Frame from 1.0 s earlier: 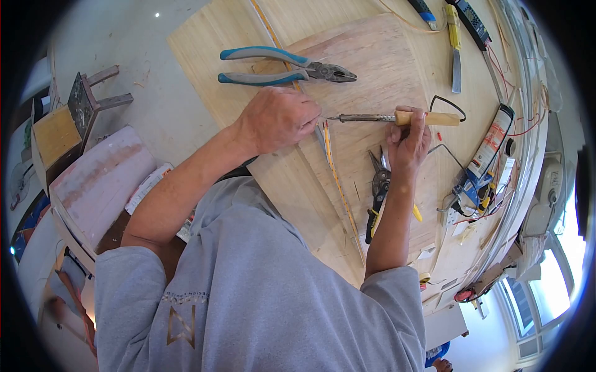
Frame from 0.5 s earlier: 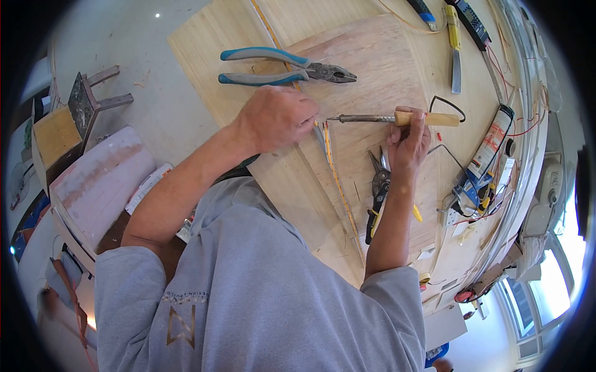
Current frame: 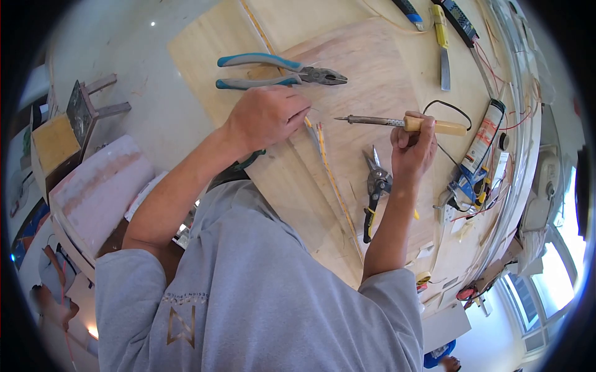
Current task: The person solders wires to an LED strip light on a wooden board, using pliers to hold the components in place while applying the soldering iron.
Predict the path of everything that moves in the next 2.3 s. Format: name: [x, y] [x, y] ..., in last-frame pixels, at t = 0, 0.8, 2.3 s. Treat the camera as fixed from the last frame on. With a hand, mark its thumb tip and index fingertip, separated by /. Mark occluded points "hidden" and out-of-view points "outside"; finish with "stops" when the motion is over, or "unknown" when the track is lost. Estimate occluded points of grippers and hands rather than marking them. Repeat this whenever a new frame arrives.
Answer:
soldering iron with wooden handle: [402, 123] [402, 139] [381, 129]
left hand: [304, 113]/[305, 108] [313, 131]/[311, 127] [323, 148]/[322, 160]
right hand: [433, 120]/[408, 114] [431, 139]/[408, 130] [401, 122]/[386, 122]

